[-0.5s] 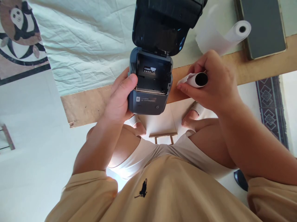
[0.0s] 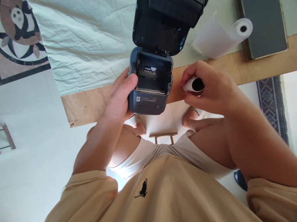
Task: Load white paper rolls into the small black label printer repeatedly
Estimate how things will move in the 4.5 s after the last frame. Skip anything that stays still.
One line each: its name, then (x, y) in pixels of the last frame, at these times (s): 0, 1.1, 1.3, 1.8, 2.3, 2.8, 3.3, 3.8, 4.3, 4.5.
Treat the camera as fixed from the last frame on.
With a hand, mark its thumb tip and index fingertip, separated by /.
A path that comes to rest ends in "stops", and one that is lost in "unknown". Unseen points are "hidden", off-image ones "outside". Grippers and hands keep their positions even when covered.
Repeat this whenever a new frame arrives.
small black label printer: (151, 80) (149, 82) (148, 84) (150, 86) (150, 84) (148, 81) (152, 82) (151, 84) (151, 84) (150, 77)
thin paper roll with wide black core: (194, 85) (158, 67) (155, 68) (154, 75) (152, 77) (150, 83) hidden hidden hidden hidden
left hand: (132, 67)/(147, 72) (132, 70)/(149, 73) (132, 73)/(148, 73) (139, 74)/(150, 75) (137, 73)/(150, 76) (147, 92)/(139, 56) (148, 99)/(139, 58) unknown
right hand: (188, 96)/(185, 83) (161, 77)/(164, 73) (159, 77)/(158, 72) (160, 80)/(156, 71) (168, 73)/(164, 74) (157, 96)/(157, 91) (206, 64)/(212, 49) (156, 100)/(158, 57) (154, 99)/(157, 57) (157, 98)/(164, 44)

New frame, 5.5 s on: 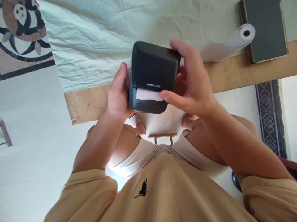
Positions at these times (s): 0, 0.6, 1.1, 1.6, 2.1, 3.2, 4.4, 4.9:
small black label printer: (154, 76) (159, 80) (158, 82) (158, 80) stops
thin paper roll with wide black core: hidden (161, 79) (162, 86) (201, 69) (206, 71) (195, 70) stops
thick paper roll with narrow core: (238, 39) (238, 39) (238, 39) (238, 39) (238, 39) (238, 39) (229, 55) (230, 54)
left hand: (123, 57)/(150, 68) (143, 70)/(157, 70) (148, 74)/(160, 75) unknown
right hand: (160, 97)/(169, 45) (182, 71)/(189, 72) (168, 86)/(162, 80) (197, 87)/(191, 61) (191, 81)/(201, 68) (230, 64)/(246, 22) (216, 69)/(220, 50) (215, 69)/(224, 41)

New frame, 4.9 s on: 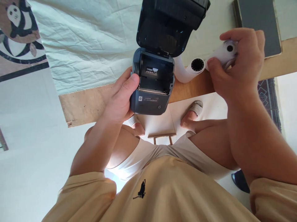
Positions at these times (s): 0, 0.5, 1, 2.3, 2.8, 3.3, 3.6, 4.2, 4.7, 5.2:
thick paper roll with narrow core: (224, 53) (179, 87) (160, 70) (160, 69) (161, 71) (158, 70) (162, 67) (159, 71) (156, 80) (154, 83)
left hand: (135, 69)/(150, 71) (135, 68)/(149, 72) (137, 74)/(151, 76) (134, 74)/(148, 75) (134, 77)/(148, 72) (136, 76)/(149, 71) (137, 76)/(149, 72) (136, 76)/(149, 71) (137, 77)/(148, 78) (150, 93)/(144, 60)
right hand: (211, 68)/(220, 40) (177, 97)/(186, 74) (166, 77)/(159, 73) (163, 79)/(165, 79) (165, 78)/(156, 65) (161, 81)/(152, 61) (162, 83)/(160, 58) (169, 79)/(152, 61) (165, 81)/(160, 84) (147, 107)/(153, 102)

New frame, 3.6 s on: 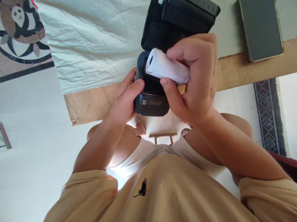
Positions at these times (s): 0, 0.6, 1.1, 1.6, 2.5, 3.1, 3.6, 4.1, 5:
small black label printer: (153, 83) (153, 83) (153, 82) (156, 81) (159, 82) (158, 82) (157, 82) (157, 83) (150, 77)
thick paper roll with narrow core: (167, 67) (163, 70) (160, 79) (157, 82) hidden hidden hidden hidden hidden
left hand: (142, 76)/(152, 72) (140, 76)/(152, 71) (142, 76)/(152, 78) (153, 92)/(148, 60) (152, 98)/(151, 65) (149, 84)/(153, 76) (148, 82)/(152, 74) (122, 64)/(152, 70) (120, 60)/(141, 72)
right hand: (166, 82)/(164, 58) (172, 78)/(156, 61) (168, 81)/(163, 83) (151, 105)/(156, 101) unknown

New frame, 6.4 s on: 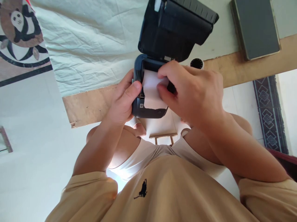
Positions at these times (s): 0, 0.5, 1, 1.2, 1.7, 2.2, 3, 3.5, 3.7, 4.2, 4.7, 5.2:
thin paper roll with wide black core: (196, 65) (196, 65) (196, 65) (196, 65) (196, 65) (190, 76) (187, 68) (187, 71) (190, 67) (164, 69) (154, 83) (157, 83)
thick paper roll with narrow core: (156, 83) (171, 87) (238, 43) (229, 41) (224, 44) stops
left hand: (137, 77)/(150, 77) (134, 73)/(151, 81) (126, 68)/(150, 74) (128, 69)/(151, 73) (135, 70)/(152, 72) (137, 73)/(151, 74) (138, 73)/(153, 73) unknown
right hand: (164, 85)/(164, 80) (178, 96)/(172, 71) (213, 56)/(227, 49) (208, 57)/(224, 37) (196, 82)/(193, 54) (183, 83)/(187, 72) (187, 80)/(184, 61) (181, 83)/(181, 65) (187, 78)/(187, 56) (170, 81)/(163, 59) (166, 87)/(164, 85) (184, 82)/(187, 71)

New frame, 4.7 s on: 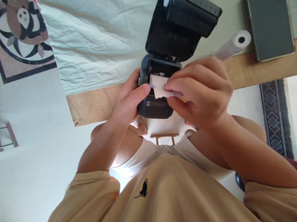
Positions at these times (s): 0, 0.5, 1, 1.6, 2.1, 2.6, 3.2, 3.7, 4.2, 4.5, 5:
thin paper roll with wide black core: (161, 85) (162, 85) hidden hidden hidden hidden (162, 84) (162, 88) (231, 54) (216, 65) (193, 68)
left hand: (152, 84)/(157, 77) (159, 99)/(153, 60) (158, 101)/(153, 64) (146, 74)/(157, 64) (132, 61)/(153, 68) (138, 65)/(153, 72) (150, 75)/(160, 76) (152, 78)/(161, 84) (142, 71)/(157, 80) (147, 70)/(158, 76) (147, 74)/(157, 78)
right hand: (172, 89)/(171, 87) (192, 84)/(196, 73) (177, 88)/(180, 65) (165, 92)/(169, 58) (167, 96)/(167, 55) (173, 96)/(181, 60) (174, 86)/(180, 83) (167, 91)/(173, 88) (225, 74)/(216, 46) (192, 75)/(204, 74) (185, 82)/(194, 56)

